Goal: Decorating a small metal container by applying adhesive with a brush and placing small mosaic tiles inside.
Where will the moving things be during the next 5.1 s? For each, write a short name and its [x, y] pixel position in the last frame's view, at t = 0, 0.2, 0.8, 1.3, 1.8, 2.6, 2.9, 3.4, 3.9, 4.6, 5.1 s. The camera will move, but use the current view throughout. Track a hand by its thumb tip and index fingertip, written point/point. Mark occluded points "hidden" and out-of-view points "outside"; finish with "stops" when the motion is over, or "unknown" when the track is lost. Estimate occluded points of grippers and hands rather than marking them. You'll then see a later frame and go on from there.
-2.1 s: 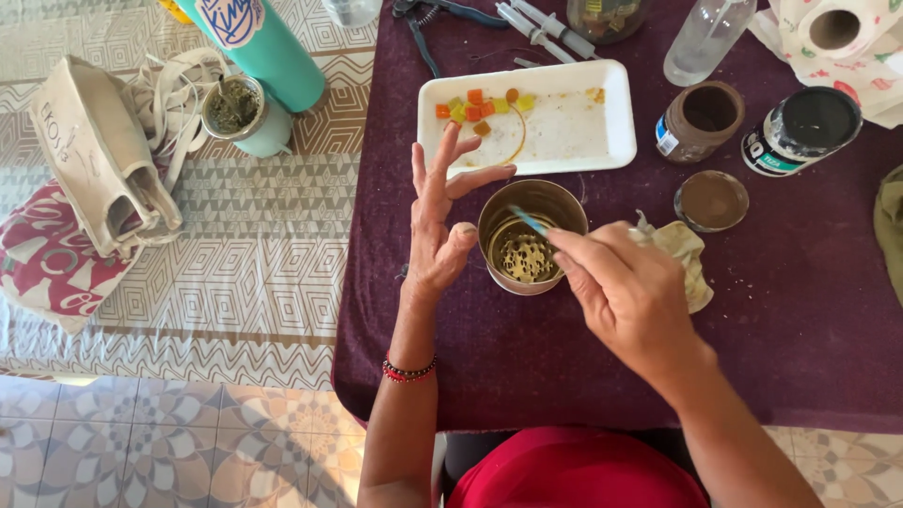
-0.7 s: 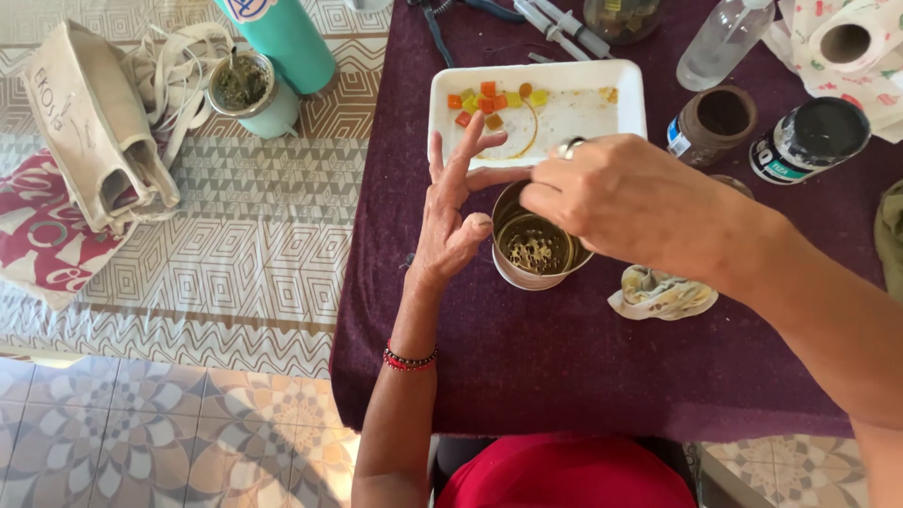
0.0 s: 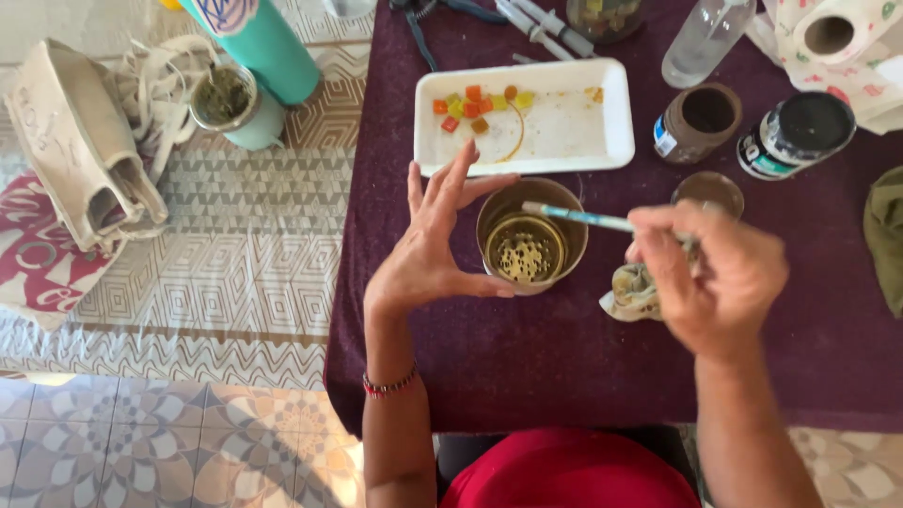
turquoise paintbrush: [607, 222] [614, 221] [567, 231] [540, 251] [542, 231] [527, 240] [546, 215] [535, 238] [538, 230] [533, 232] [591, 240]
left hand: [517, 292]/[467, 146] [533, 294]/[458, 157] [491, 211]/[452, 151] [500, 196]/[471, 127] [500, 196]/[465, 132] [501, 200]/[468, 133] stops
right hand: [650, 228]/[641, 224] [656, 254]/[639, 226] [582, 240]/[576, 226] [555, 240]/[545, 248] [556, 234]/[549, 229] [538, 238]/[527, 240] [562, 220]/[558, 216] [551, 239]/[540, 235] [558, 247]/[549, 233] [546, 244]/[539, 236] [601, 260]/[590, 257]

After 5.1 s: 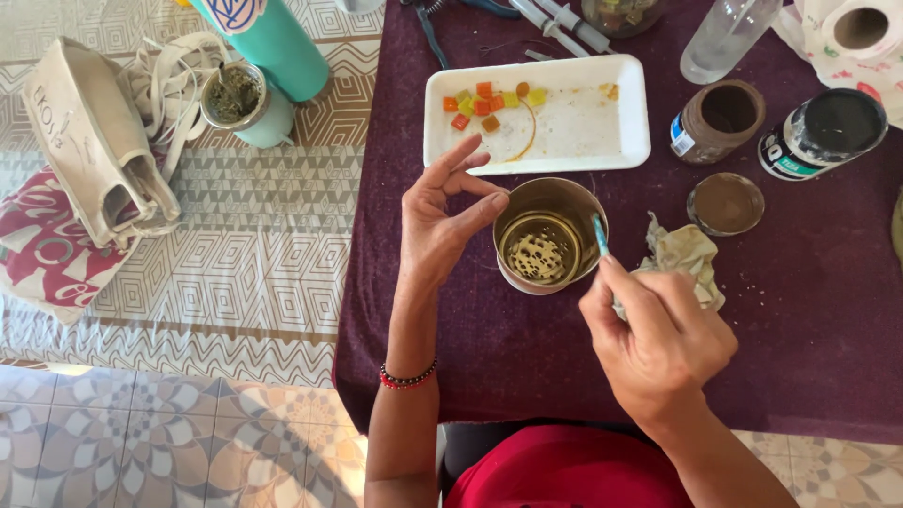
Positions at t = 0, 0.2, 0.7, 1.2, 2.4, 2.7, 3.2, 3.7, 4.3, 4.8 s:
turquoise paintbrush: [602, 244] [571, 223] [664, 240] [666, 230] [677, 216] [662, 218] [767, 220] [812, 160] [793, 106] [794, 114]
metal tin can with perforated bottom: [549, 236] [549, 235] [554, 234] [552, 237] [538, 209] [536, 229] [537, 230] [537, 227] [548, 219] [569, 229]
left hand: [505, 197]/[477, 138] [505, 196]/[479, 138] [517, 247]/[472, 119] [529, 292]/[517, 143] [577, 248]/[456, 172] [596, 277]/[452, 199] [518, 285]/[486, 147] [522, 279]/[512, 153] [557, 266]/[496, 118] [607, 285]/[509, 145]
right hand: [612, 265]/[601, 262] [569, 242]/[571, 235] [700, 253]/[702, 247] [724, 241]/[715, 234] [715, 235]/[723, 227] [697, 239]/[704, 233] [831, 243]/[833, 233] [848, 182]/[842, 163] [851, 109]/[831, 97] [844, 110]/[823, 104]

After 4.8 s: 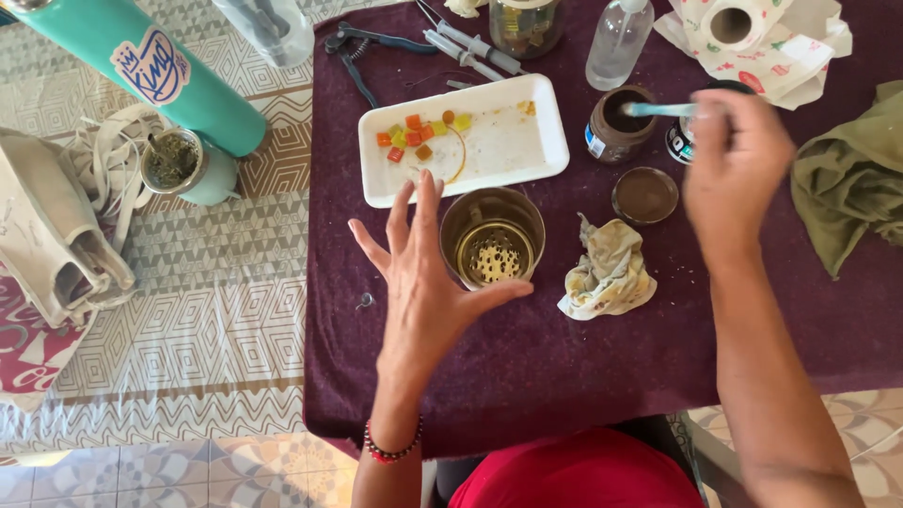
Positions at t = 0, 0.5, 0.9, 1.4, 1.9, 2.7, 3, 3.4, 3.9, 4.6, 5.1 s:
turquoise paintbrush: [673, 110] [681, 104] [665, 109] [650, 216] [489, 239] [478, 242] [512, 235] [493, 234] [508, 234] [496, 236] [513, 226]
left hand: [534, 287]/[421, 174] [438, 264]/[401, 174] [451, 266]/[430, 189] [450, 277]/[421, 183] [468, 269]/[434, 179] [441, 247]/[427, 173] stops
right hand: [711, 102]/[695, 98] [728, 95]/[715, 91] [694, 100]/[684, 95] [704, 235]/[686, 238] [499, 251]/[492, 242] [492, 256]/[484, 248] [514, 261]/[512, 249] [509, 254]/[500, 246] [515, 261]/[509, 250] [509, 264]/[503, 254] [526, 250]/[518, 239]

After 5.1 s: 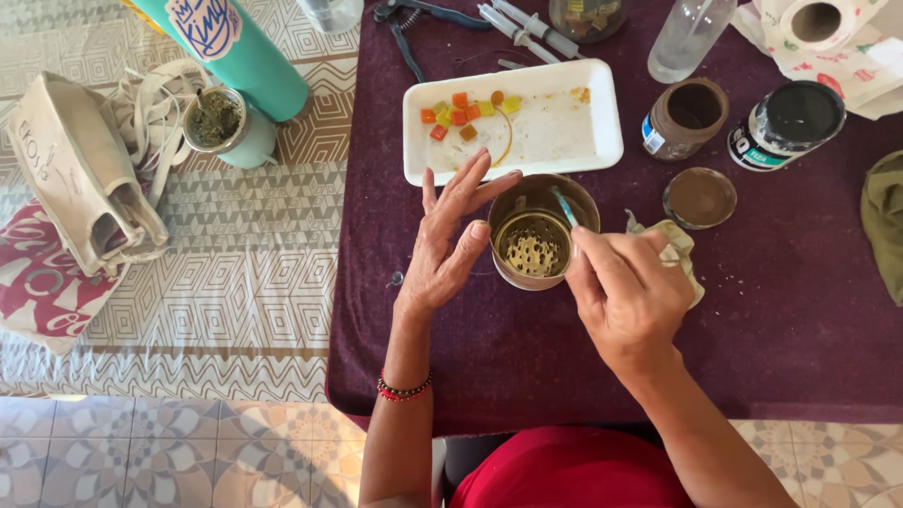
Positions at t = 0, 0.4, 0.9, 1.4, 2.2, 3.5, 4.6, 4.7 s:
turquoise paintbrush: [570, 216] [555, 229] [543, 235] [558, 211] [537, 224] [574, 245] [552, 241] [560, 229]
right hand: [581, 242]/[573, 230] [564, 262]/[560, 247] [552, 238]/[548, 230] [572, 222]/[566, 214] [551, 244]/[543, 232] [568, 280]/[565, 273] [546, 273]/[543, 269] [552, 253]/[552, 253]

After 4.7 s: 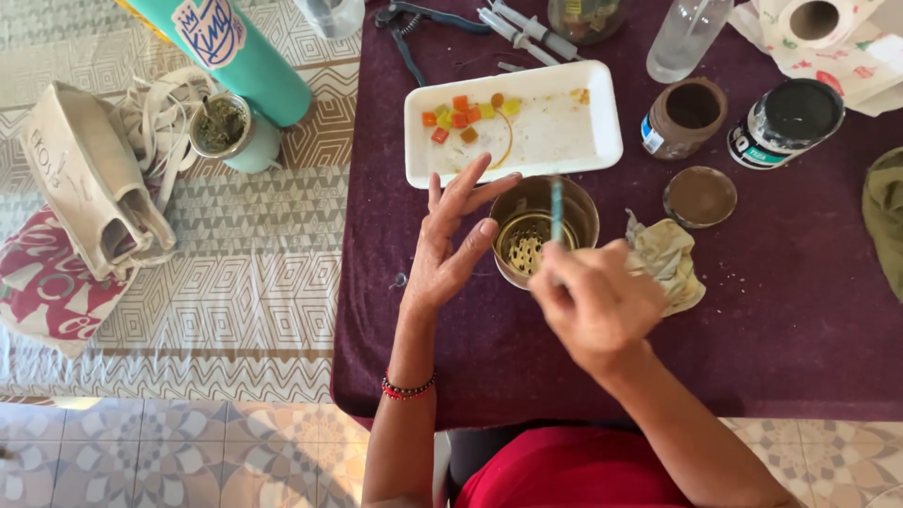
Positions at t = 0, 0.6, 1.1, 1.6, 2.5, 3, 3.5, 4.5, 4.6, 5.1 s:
turquoise paintbrush: [557, 229] [578, 258] [565, 233] [571, 231] [633, 245] [649, 228] [652, 234] [646, 228] [644, 230] [681, 236]
metal tin can with perforated bottom: [543, 231] [543, 232] [542, 234] [540, 233] [538, 234] [538, 234] [539, 238] [563, 240] [565, 242] [571, 244]
left hand: [494, 225]/[485, 156] [493, 224]/[487, 156] [516, 280]/[442, 143] [458, 267]/[431, 143] [464, 241]/[441, 147] [502, 272]/[485, 167] [516, 275]/[473, 155] [607, 289]/[474, 179] [614, 289]/[479, 198] [550, 308]/[503, 115]
right hand: [550, 252]/[550, 253] [576, 286]/[574, 283] [574, 266]/[572, 252] [606, 245]/[590, 238] [699, 218]/[668, 234] [694, 217]/[693, 217] [695, 223]/[691, 223] [685, 238]/[667, 224] [681, 240]/[668, 224] [738, 252]/[718, 236]

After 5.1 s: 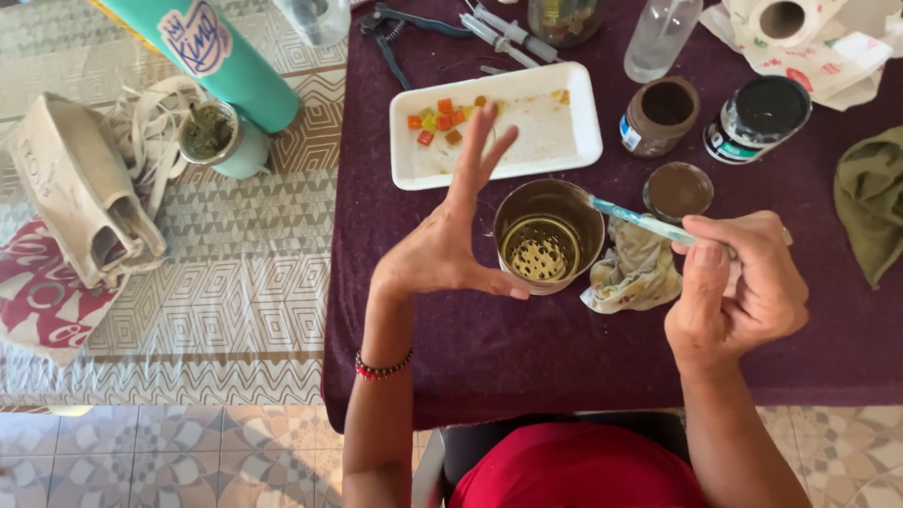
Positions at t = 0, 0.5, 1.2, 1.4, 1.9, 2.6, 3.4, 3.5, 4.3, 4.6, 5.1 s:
turquoise paintbrush: [655, 226] [649, 220] [567, 230] [553, 231] [547, 219] [539, 214] [537, 221] [538, 230] [534, 232] [544, 211] [549, 214]
metal tin can with perforated bottom: [549, 236] [548, 230] [537, 222] stops
left hand: [532, 299]/[480, 111] [558, 282]/[471, 128] [454, 188]/[426, 114] [452, 218]/[445, 137] [474, 245]/[453, 140] [521, 280]/[469, 147] [518, 283]/[476, 148] [518, 283]/[485, 151] [518, 285]/[483, 152] [516, 295]/[475, 144] [516, 296]/[475, 145]
right hand: [708, 239]/[691, 225] [704, 232]/[686, 221] [594, 247]/[589, 236] [567, 238]/[564, 229] [551, 221]/[551, 212] [544, 218]/[544, 210] [546, 223]/[540, 216] [548, 231]/[542, 224] [542, 232]/[536, 227] [547, 219]/[547, 212] [553, 227]/[553, 224]

